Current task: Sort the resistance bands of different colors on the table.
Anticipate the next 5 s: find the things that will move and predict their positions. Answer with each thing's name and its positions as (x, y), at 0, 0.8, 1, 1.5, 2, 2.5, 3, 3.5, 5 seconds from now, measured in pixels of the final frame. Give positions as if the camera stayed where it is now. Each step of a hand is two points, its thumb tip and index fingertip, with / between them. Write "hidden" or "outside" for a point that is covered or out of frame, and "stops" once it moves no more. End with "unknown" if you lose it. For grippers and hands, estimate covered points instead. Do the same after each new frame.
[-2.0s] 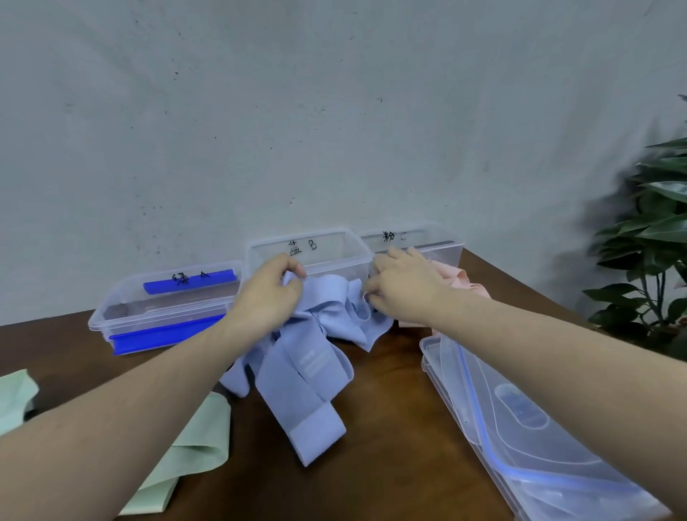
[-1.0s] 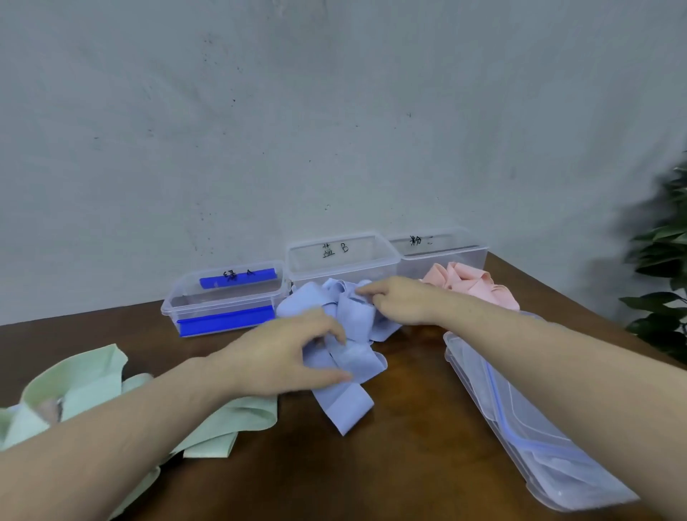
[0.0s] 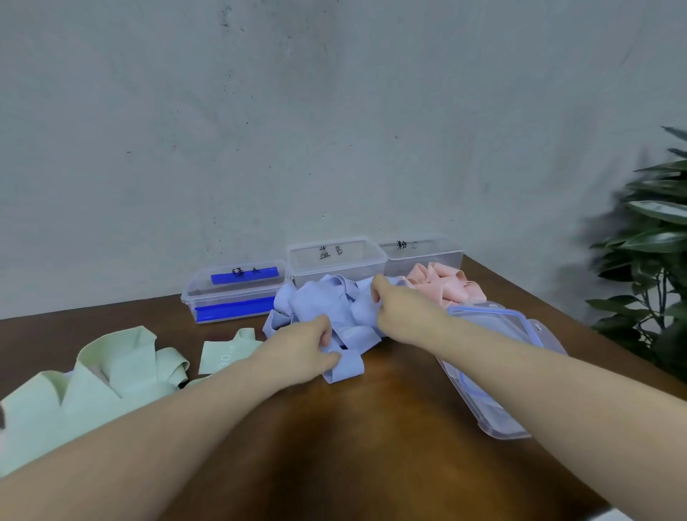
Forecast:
pile of green resistance bands: (123, 371) (140, 395) (125, 403) (155, 416) (188, 390) (219, 367) (234, 366) (222, 388) (251, 391)
pink resistance band: hidden hidden hidden (35, 420) (85, 399) (92, 408) (74, 414) (115, 433) (84, 387)
blue resistance band: hidden hidden hidden hidden hidden outside outside outside (157, 324)
left hand: (331, 352)/(322, 345) (93, 398)/(88, 397) outside (10, 428)/(5, 404) (19, 397)/(34, 387) (3, 378)/(15, 390) (39, 386)/(33, 383) (118, 420)/(91, 411) (62, 329)/(93, 323)
right hand: (394, 309)/(382, 300) (173, 396)/(155, 382) (114, 401)/(88, 390) (95, 420)/(90, 413) (166, 380)/(146, 387) (193, 314)/(201, 320) (226, 324)/(219, 308) (197, 355)/(189, 372) (224, 261)/(225, 272)

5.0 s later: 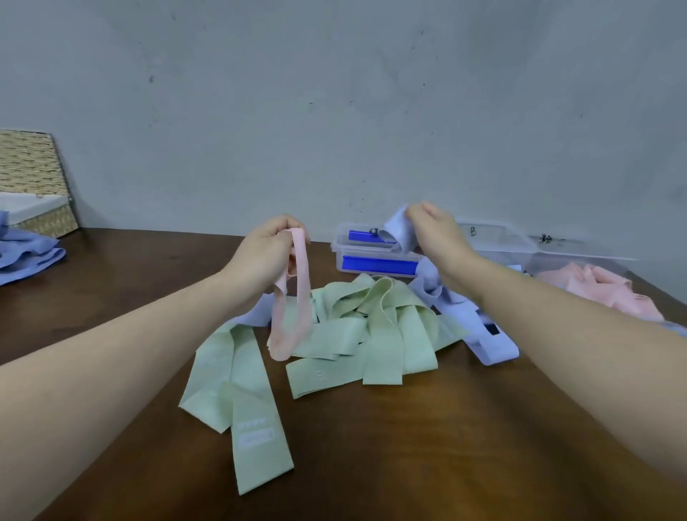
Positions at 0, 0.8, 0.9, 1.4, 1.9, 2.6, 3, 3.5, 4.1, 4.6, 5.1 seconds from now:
pile of blue resistance bands: (483, 322) (483, 322) (483, 322) (483, 322) (483, 322) (476, 285) (497, 305) (498, 287) stops
green resistance band: (238, 397) (238, 397) (238, 397) (238, 397) (238, 397) (238, 397) (238, 397) (238, 397) (248, 375) (264, 407) (264, 407)
pink resistance band: (292, 295) (470, 266) (463, 279) (458, 297) (556, 252) (592, 279) hidden hidden hidden hidden hidden
blue resistance band: (413, 252) (518, 278) (516, 278) (514, 274) hidden hidden hidden hidden hidden hidden hidden
blue resistance band: (253, 314) (253, 314) (253, 314) (253, 314) (253, 314) (253, 314) (253, 314) (265, 318) (260, 310) (256, 303) (421, 272)
left hand: (282, 244)/(307, 245) (466, 238)/(471, 223) (473, 265)/(474, 251) (461, 265)/(464, 264) (556, 235)/(560, 211) (507, 314)/(518, 317) (516, 307)/(532, 295) (290, 283)/(298, 286) (254, 283)/(268, 285) (274, 271)/(286, 245) (438, 238)/(450, 213)
right hand: (410, 214)/(412, 225) (522, 287)/(537, 283) (533, 282)/(539, 274) (500, 277)/(498, 271) (569, 237)/(575, 241) (597, 265)/(606, 269) (573, 260)/(563, 254) (407, 276)/(392, 273) (342, 286)/(328, 288) (350, 285)/(339, 286) (450, 244)/(454, 256)

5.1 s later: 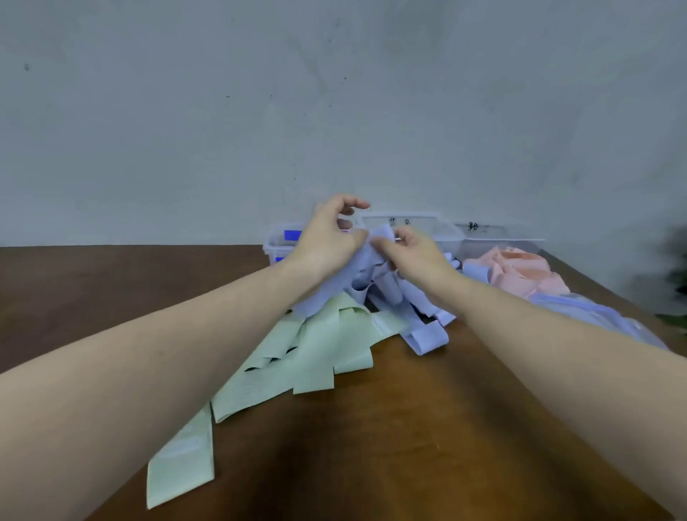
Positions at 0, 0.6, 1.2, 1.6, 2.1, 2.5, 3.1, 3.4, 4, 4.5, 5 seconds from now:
pile of blue resistance bands: (413, 303) (406, 288) (428, 279) stops
pile of green resistance bands: (311, 349) (291, 344) (298, 339) (279, 331) (262, 266) (247, 284) (233, 285) (218, 291) (217, 333) stops
green resistance band: (182, 457) (182, 457) (182, 457) (182, 457) (182, 457) (182, 457) (182, 457) (175, 404) (237, 411) (322, 407) (311, 377)
left hand: (361, 233)/(370, 207) (353, 336)/(342, 322) (302, 291)/(324, 286) (265, 353)/(263, 326) (232, 249)/(237, 250) (233, 318)/(241, 269) (222, 301)/(205, 297) (218, 332)/(165, 334) (304, 367)/(309, 366) (360, 338)/(352, 321) (354, 359)/(324, 322)
right hand: (375, 238)/(380, 250) (432, 282)/(416, 272) (352, 342)/(324, 301) (327, 338)/(303, 305) (289, 259)/(279, 241) (280, 294)/(267, 261) (305, 281)/(287, 261) (298, 297)/(285, 281) (313, 327)/(302, 343) (371, 306)/(363, 322) (369, 267)/(357, 279)

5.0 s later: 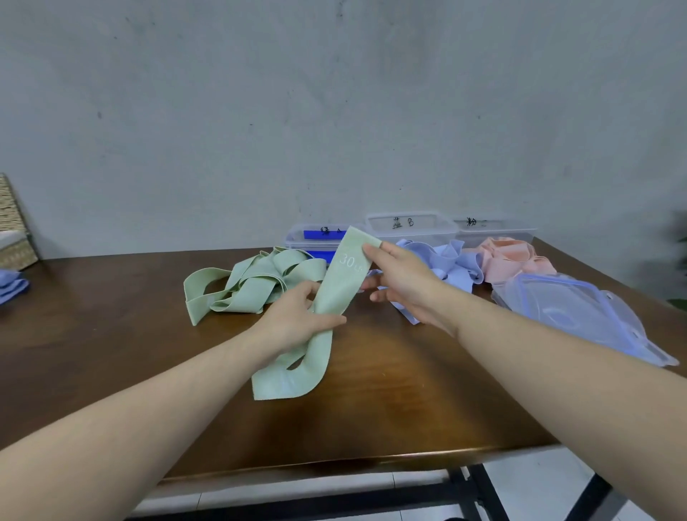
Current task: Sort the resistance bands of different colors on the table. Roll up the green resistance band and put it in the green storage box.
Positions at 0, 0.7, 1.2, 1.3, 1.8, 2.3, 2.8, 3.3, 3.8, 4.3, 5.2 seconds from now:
green resistance band: (320, 328) (364, 321) (366, 307) (370, 301) (361, 286) (350, 321) (353, 356) (344, 363) stops
left hand: (353, 317)/(331, 293) (363, 257)/(372, 248) (344, 247)/(355, 234) (343, 249)/(355, 231) (335, 251)/(342, 220) (319, 284)/(320, 248) (348, 294)/(347, 284) (334, 290)/(343, 288) (328, 319)/(336, 315) (345, 420)/(348, 401) (349, 438)/(351, 421)
right hand: (363, 247)/(354, 257) (373, 227)/(377, 244) (375, 281)/(383, 292) (380, 273)/(386, 285) (362, 294)/(372, 312) (359, 312)/(356, 314) (368, 346)/(375, 351) (368, 344)/(374, 349) (367, 355)/(366, 360) (368, 413)/(352, 398) (365, 426)/(356, 419)

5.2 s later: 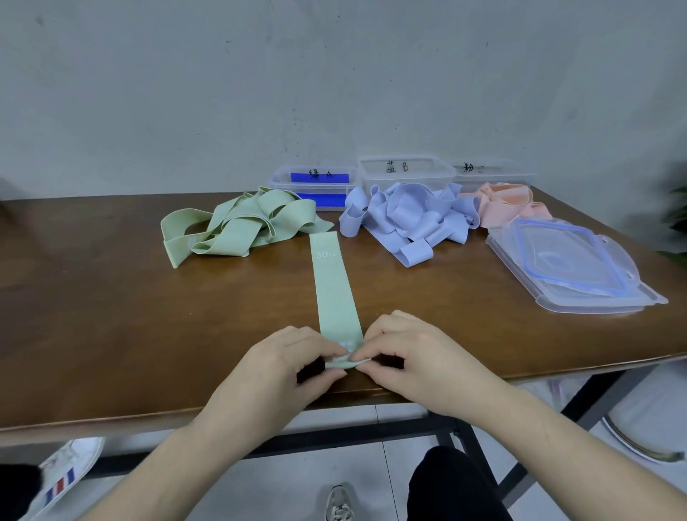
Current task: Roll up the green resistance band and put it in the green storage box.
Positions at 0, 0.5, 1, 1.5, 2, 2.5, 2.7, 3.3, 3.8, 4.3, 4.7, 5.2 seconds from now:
green resistance band: (336, 303) (335, 302) (334, 298) (334, 294) (334, 290) (332, 286) (333, 286) (333, 280) (331, 278) (332, 290) (331, 287) (331, 284)
left hand: (342, 372)/(345, 358) (339, 364)/(343, 356) (337, 358)/(343, 357) (335, 345)/(337, 350) (336, 343)/(342, 340) (330, 339)/(334, 337) (334, 340)/(336, 332) (325, 326)/(334, 323) (326, 327)/(333, 317) (331, 333)/(342, 326) (327, 337)/(330, 328) (329, 335)/(336, 323)
right hand: (359, 362)/(349, 356) (358, 358)/(350, 358) (357, 356)/(344, 348) (357, 341)/(348, 342) (354, 340)/(342, 332) (353, 335)/(341, 323) (353, 333)/(343, 324) (353, 323)/(341, 316) (351, 321)/(341, 310) (352, 328)/(342, 324) (351, 323)/(338, 309) (349, 320)/(339, 313)

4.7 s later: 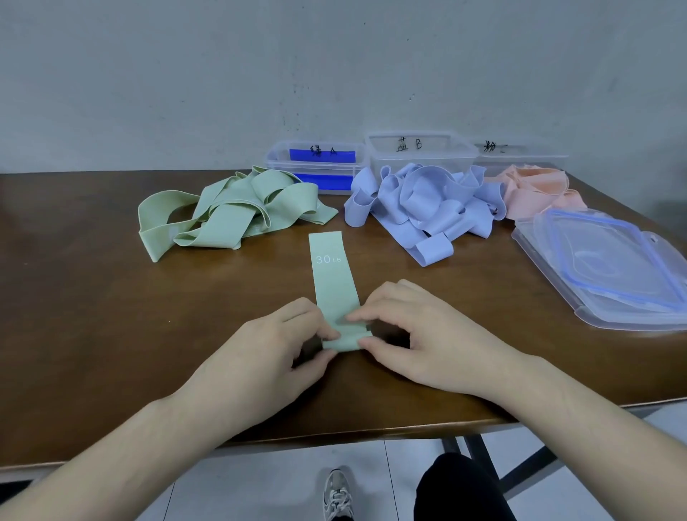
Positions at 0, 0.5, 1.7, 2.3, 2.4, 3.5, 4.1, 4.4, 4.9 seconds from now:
green resistance band: (336, 297) (335, 291) (336, 287) (334, 281) (334, 281) (332, 271) (338, 281) (338, 276) (337, 270)
left hand: (331, 358)/(334, 346) (333, 354)/(341, 338) (336, 333)/(340, 315) (327, 321)/(333, 298) (324, 324)/(334, 306) (320, 297)/(330, 282) (330, 311)/(335, 290) (329, 304)/(336, 279) (326, 283)/(332, 269)
right hand: (360, 341)/(344, 322) (357, 335)/(345, 326) (356, 323)/(345, 311) (353, 315)/(342, 299) (354, 314)/(340, 296) (350, 290)/(337, 277) (352, 305)/(339, 280) (352, 297)/(340, 279) (352, 287)/(339, 268)

